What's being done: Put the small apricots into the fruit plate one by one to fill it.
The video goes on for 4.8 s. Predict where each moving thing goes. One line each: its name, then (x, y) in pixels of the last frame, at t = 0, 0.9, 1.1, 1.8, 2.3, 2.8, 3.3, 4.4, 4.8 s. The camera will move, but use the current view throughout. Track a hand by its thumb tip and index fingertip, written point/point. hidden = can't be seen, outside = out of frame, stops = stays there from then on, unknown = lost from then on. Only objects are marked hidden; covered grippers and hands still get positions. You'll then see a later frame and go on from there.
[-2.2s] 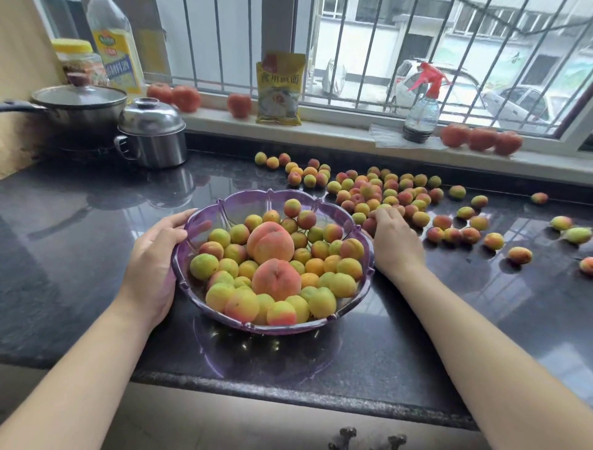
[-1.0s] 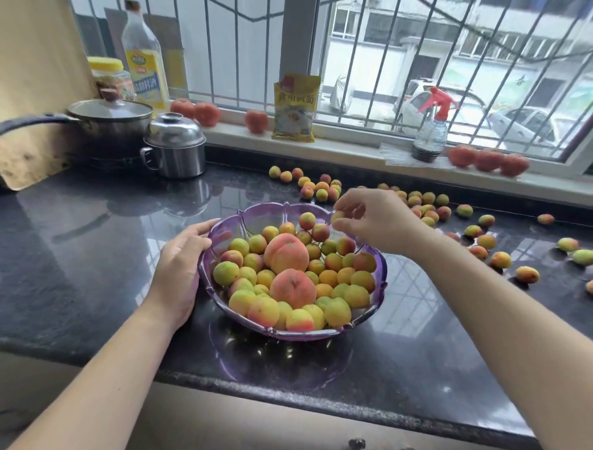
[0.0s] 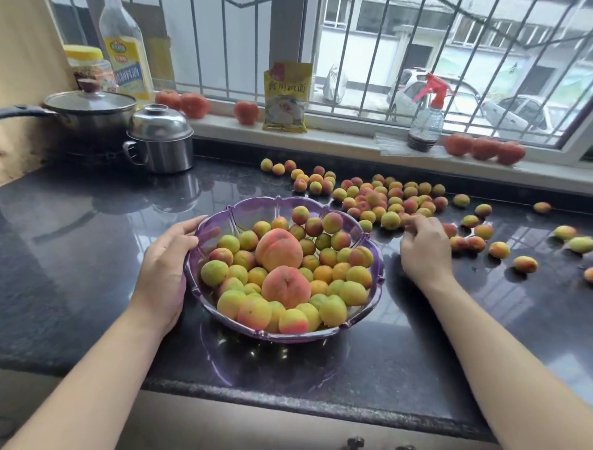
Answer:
yellow-green apricot: (390, 221) (394, 193) (324, 175) (242, 218) stops
small yellow-green apricot: hidden hidden hidden hidden hidden (368, 227) (368, 197) (267, 212) (267, 212)
right hand: (409, 234)/(405, 223) (385, 196)/(383, 178) (325, 174)/(311, 159) (242, 216)/(235, 203) (379, 207)/(369, 202) (360, 232)/(365, 222) (363, 201)/(366, 183) (374, 193)/(363, 191) (364, 221)/(370, 205)

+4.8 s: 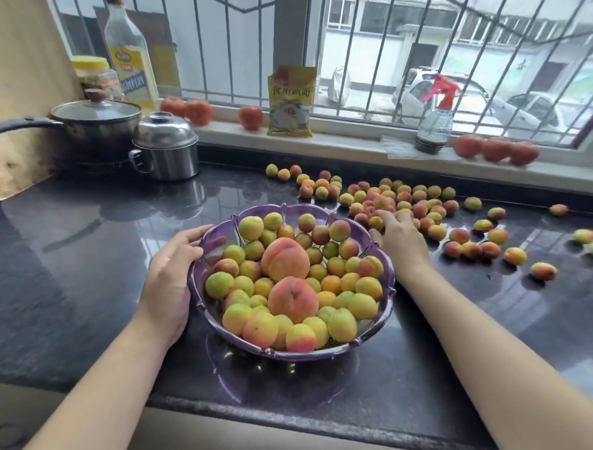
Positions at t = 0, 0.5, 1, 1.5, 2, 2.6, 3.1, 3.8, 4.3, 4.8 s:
yellow blushed apricot: (376, 224) (377, 224) (380, 203) (233, 228) (221, 246) stops
yellow apricot: hidden hidden hidden hidden hidden hidden (305, 184) (333, 172) (311, 250) (319, 274)
left hand: (197, 248)/(214, 233) (195, 249)/(216, 232) (198, 250)/(215, 230) (201, 251)/(218, 231) (198, 244)/(218, 230) (198, 244)/(218, 229) (198, 243)/(221, 241) (198, 241)/(220, 243) stops
right hand: (372, 227)/(378, 211) (375, 226)/(379, 220) (386, 204)/(378, 194) (230, 237)/(223, 217) (211, 253)/(218, 233) (308, 170)/(303, 172) (311, 198)/(293, 186) (328, 176)/(328, 160) (312, 262)/(299, 246) (321, 276)/(307, 264)

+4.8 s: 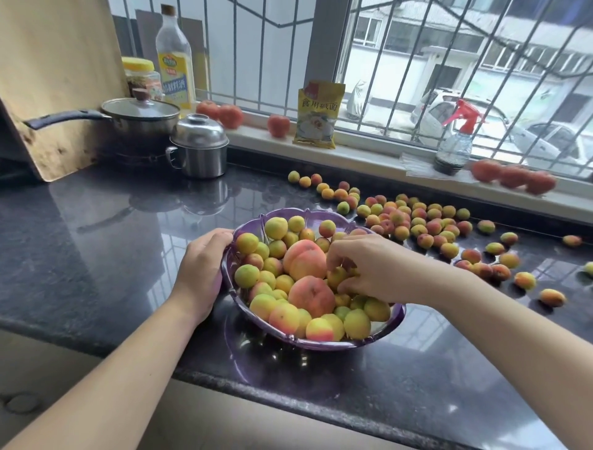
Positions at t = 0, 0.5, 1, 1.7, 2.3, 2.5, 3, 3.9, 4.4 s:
orange-yellow apricot: hidden hidden hidden (409, 223) (324, 236) (289, 256) (288, 273) stops
right hand: (339, 279)/(327, 267) (378, 216)/(370, 213) (391, 233)/(389, 214) (392, 231)/(402, 221) (319, 239)/(307, 225) (296, 262)/(267, 248) (285, 270)/(272, 262) (370, 225)/(379, 212) (368, 222)/(379, 215)

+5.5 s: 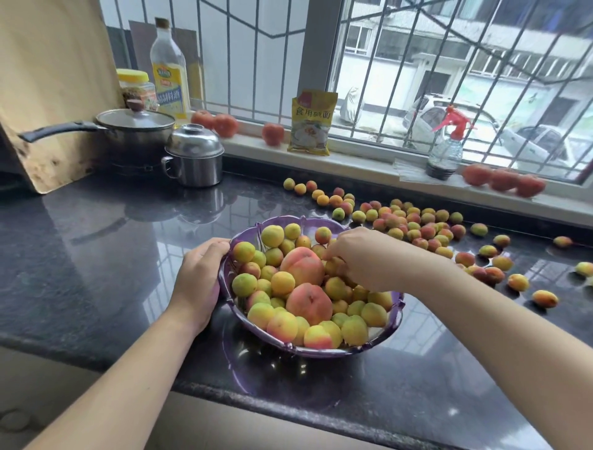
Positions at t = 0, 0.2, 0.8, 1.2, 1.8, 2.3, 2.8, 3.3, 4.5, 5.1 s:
green-red apricot: hidden hidden hidden (379, 237) (392, 218) (324, 251) stops
golden yellow apricot: hidden hidden hidden hidden hidden hidden hidden (396, 234) (387, 220) (273, 259)
right hand: (346, 263)/(326, 261) (337, 259)/(332, 262) (400, 247)/(396, 239) (372, 240)/(374, 231) (393, 218)/(385, 203) (326, 247)/(312, 240) (360, 209)/(347, 206) (394, 238)/(398, 224) (378, 227)/(374, 209) (262, 257)/(276, 256)

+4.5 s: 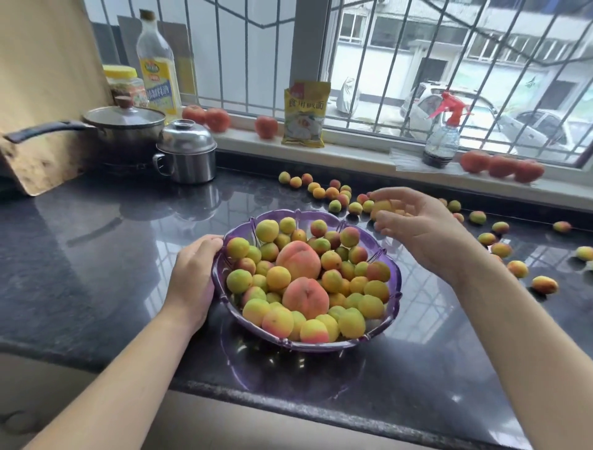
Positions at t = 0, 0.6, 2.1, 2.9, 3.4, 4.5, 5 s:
golden yellow apricot: (382, 210) (268, 254) stops
red and yellow apricot: hidden hidden (360, 222) (276, 285) (275, 291) stops
right hand: (373, 218)/(368, 199) (257, 252)/(271, 251) (351, 227)/(354, 214) (273, 292)/(268, 275) (267, 289)/(271, 279) (393, 217)/(390, 204) (397, 232)/(399, 215)

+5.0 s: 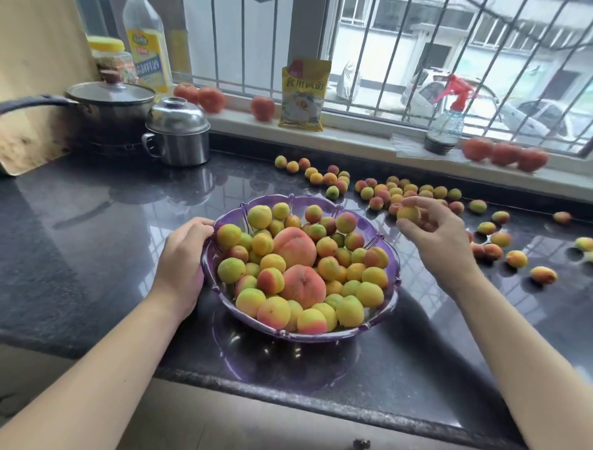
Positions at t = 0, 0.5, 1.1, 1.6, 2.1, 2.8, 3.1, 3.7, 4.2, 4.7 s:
yellow apricot: (408, 214) (334, 278) stops
yellow-red apricot: hidden hidden hidden hidden (376, 204) (353, 243) (346, 255) stops
right hand: (397, 219)/(400, 201) (323, 284)/(320, 268) (327, 283)/(331, 266) (376, 216)/(376, 202) (372, 203)/(379, 199) (349, 248)/(346, 232) (339, 256)/(340, 244) (419, 234)/(413, 225) (417, 222)/(420, 220) (405, 221)/(411, 218)

